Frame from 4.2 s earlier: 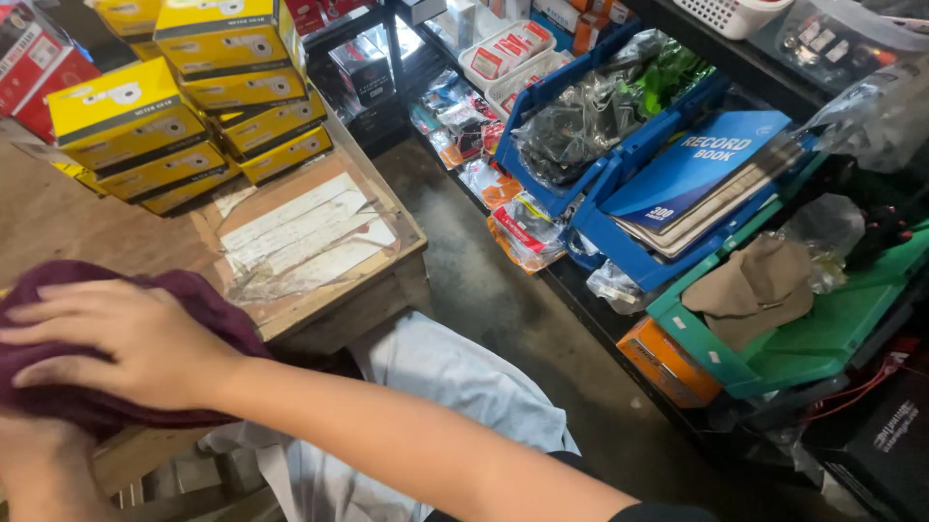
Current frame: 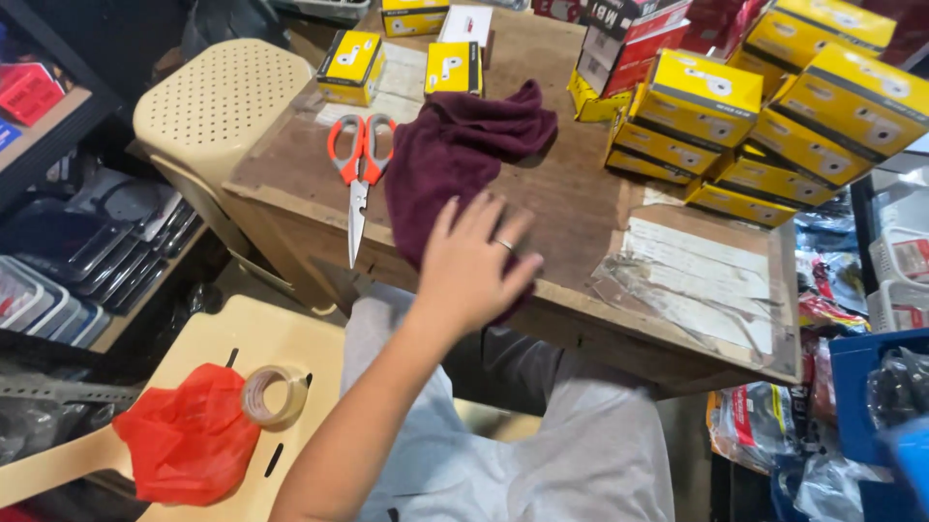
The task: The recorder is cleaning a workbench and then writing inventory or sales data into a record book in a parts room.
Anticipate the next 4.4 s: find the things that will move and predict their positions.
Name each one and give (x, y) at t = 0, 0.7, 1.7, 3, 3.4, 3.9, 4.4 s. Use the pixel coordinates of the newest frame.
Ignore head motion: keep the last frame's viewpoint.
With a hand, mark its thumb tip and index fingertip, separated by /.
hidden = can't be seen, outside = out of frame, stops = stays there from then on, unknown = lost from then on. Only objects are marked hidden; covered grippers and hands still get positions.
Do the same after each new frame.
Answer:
maroon cloth: (457, 167) (434, 137) (439, 91) stops
blue record book: (915, 464) (606, 289) (545, 220) (460, 236) (459, 230) (446, 234) (446, 234)
blue pen with coiled cord and yellow smiley base: hidden hidden hidden (499, 198) (498, 188) (496, 159) (436, 432)
left hand: (534, 259)/(526, 212) (418, 119)/(413, 103) (539, 328)/(527, 236) (310, 346)/(216, 374) (507, 241)/(513, 217) (527, 236)/(494, 185) (479, 397)/(479, 411)
right hand: (804, 478)/(767, 469) (670, 404)/(674, 387) (601, 336)/(587, 308) (580, 357)/(575, 319) (584, 368)/(598, 311) (602, 358)/(625, 305) (501, 463)/(511, 415)

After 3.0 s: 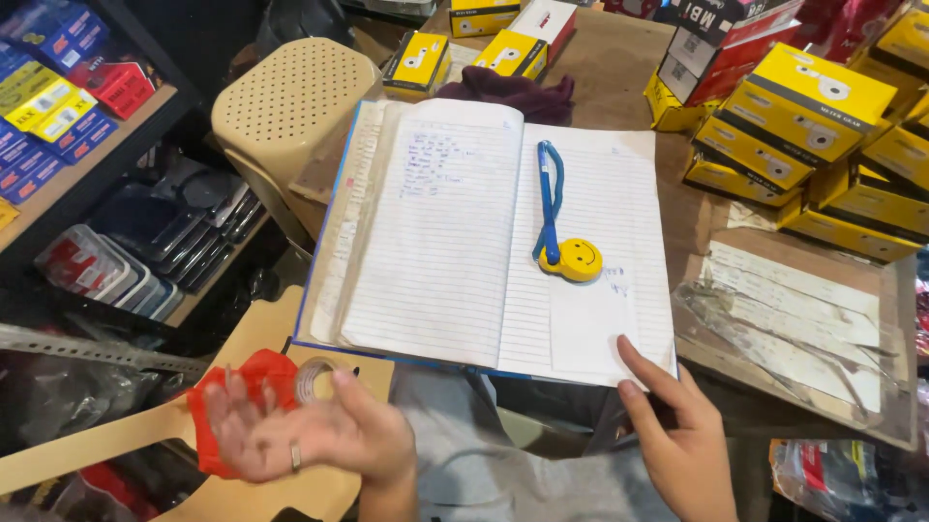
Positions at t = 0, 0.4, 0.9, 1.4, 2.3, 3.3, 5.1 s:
blue record book: (501, 249) (501, 244) (486, 247) (486, 247) (492, 253) (598, 378) (654, 300)
blue pen with coiled cord and yellow smiley base: (549, 206) (548, 195) (548, 164) (463, 446) (286, 364) (319, 401) (552, 185)
left hand: (341, 351)/(248, 375) (552, 257)/(561, 231) (574, 254)/(543, 196) (508, 423)/(507, 437) (281, 340)/(262, 318) (357, 357)/(361, 325) (605, 210)/(575, 192)
right hand: (625, 386)/(623, 344) (629, 399)/(649, 338) (650, 391)/(683, 336) (527, 494)/(542, 445) (695, 344)/(695, 323) outside unknown

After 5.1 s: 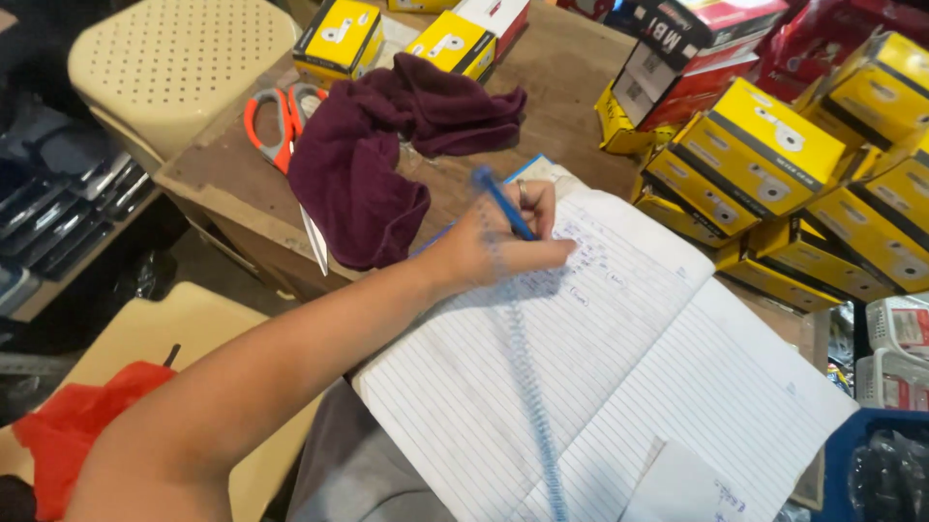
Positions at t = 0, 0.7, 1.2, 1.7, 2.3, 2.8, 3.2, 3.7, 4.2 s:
blue pen with coiled cord and yellow smiley base: (509, 210) (520, 186) (529, 191) (522, 195) (530, 199) (533, 200) (534, 201) (523, 199) (532, 204)
left hand: (569, 257)/(536, 233) (551, 244)/(536, 228) (547, 249)/(527, 238) (537, 246)/(520, 235) (533, 245)/(525, 240) (536, 247)/(527, 243) (531, 250)/(525, 244) (536, 251)/(521, 244) (526, 255)/(522, 245)

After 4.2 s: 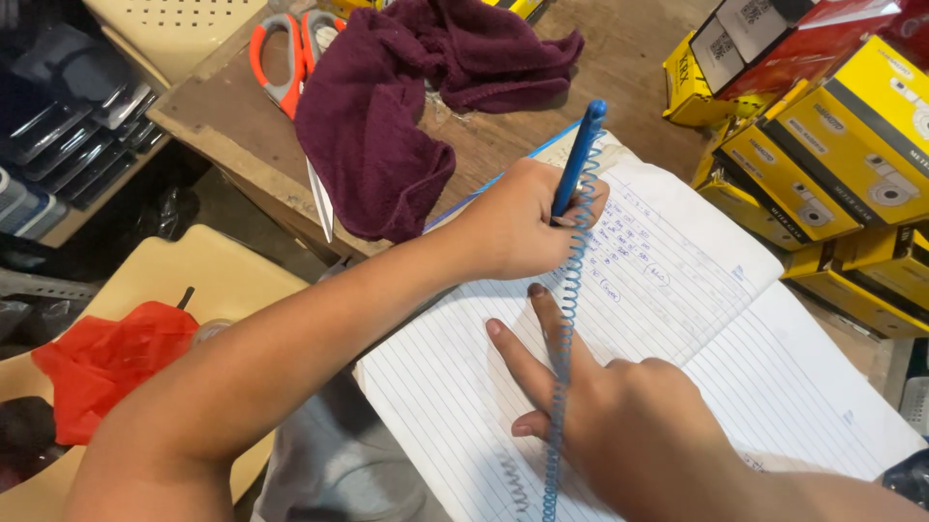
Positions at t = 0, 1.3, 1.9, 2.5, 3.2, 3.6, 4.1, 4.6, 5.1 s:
blue pen with coiled cord and yellow smiley base: (573, 171) (574, 168) (574, 171) (580, 169) (573, 156) (585, 174) (594, 180) stops
left hand: (559, 232)/(555, 220) (564, 239)/(555, 226) (571, 243)/(559, 231) (572, 245)/(560, 230) (576, 236)/(558, 227) (585, 252)/(570, 241) stops

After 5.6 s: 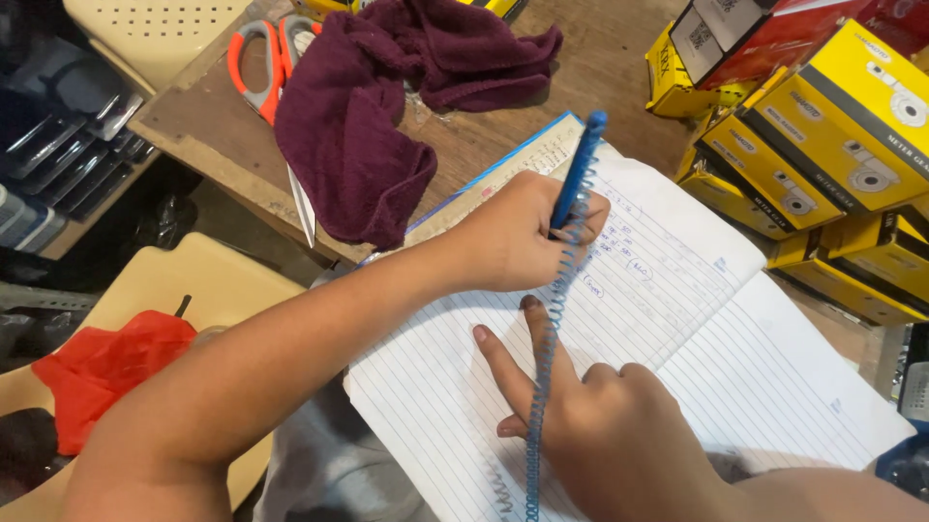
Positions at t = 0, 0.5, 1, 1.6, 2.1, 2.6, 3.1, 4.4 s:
blue pen with coiled cord and yellow smiley base: (573, 181) (577, 189) (577, 193) (576, 189) (587, 207) (538, 157) (505, 145) (498, 167)
left hand: (564, 250)/(554, 242) (570, 260)/(552, 248) (578, 266)/(554, 249) (576, 265)/(558, 250) (581, 273)/(562, 265) (580, 219)/(567, 198) (563, 183)/(555, 167) (588, 171)/(591, 162)
right hand: (505, 425)/(478, 329) (507, 420)/(480, 331) (506, 423)/(479, 332) (509, 427)/(478, 331) (510, 432)/(484, 333) (522, 413)/(482, 330) (512, 434)/(483, 334) (490, 472)/(519, 351)

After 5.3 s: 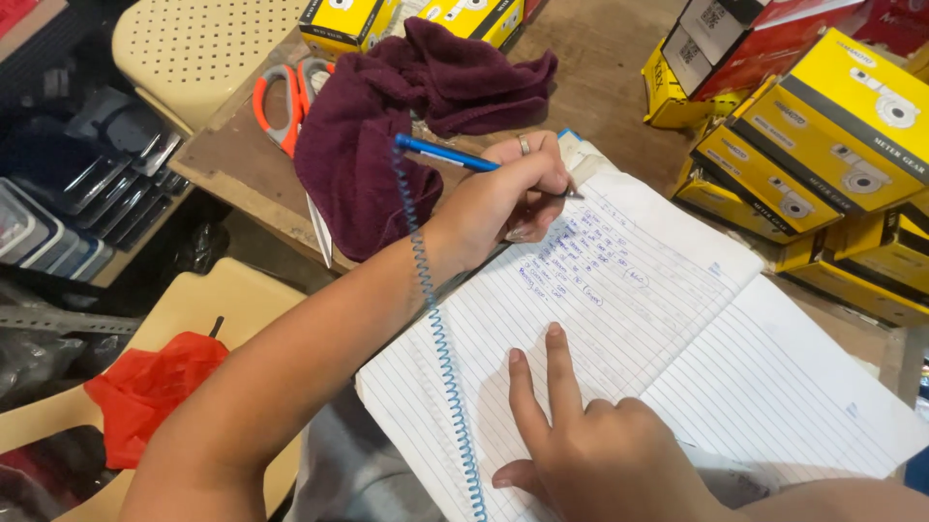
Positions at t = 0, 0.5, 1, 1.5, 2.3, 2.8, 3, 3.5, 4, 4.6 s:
blue pen with coiled cord and yellow smiley base: (488, 167) (497, 168) (497, 170) (499, 168) (518, 177) (516, 177) (519, 177) (525, 180) (533, 193) (511, 175)
left hand: (557, 175)/(547, 183) (558, 198)/(547, 200) (559, 193)/(551, 199) (565, 163)/(562, 192) (581, 185)/(579, 222) (580, 164)/(565, 228) (582, 168)/(568, 229) (590, 183)/(576, 233) (606, 213)/(562, 239) (597, 192)/(548, 218)
right hand: (497, 477)/(516, 357) (505, 474)/(522, 353) (503, 478)/(518, 356) (504, 477)/(519, 354) (522, 471)/(515, 355) (521, 471)/(517, 353) (521, 470)/(518, 352) (518, 469)/(516, 352) (518, 474)/(513, 350) (506, 477)/(506, 351)

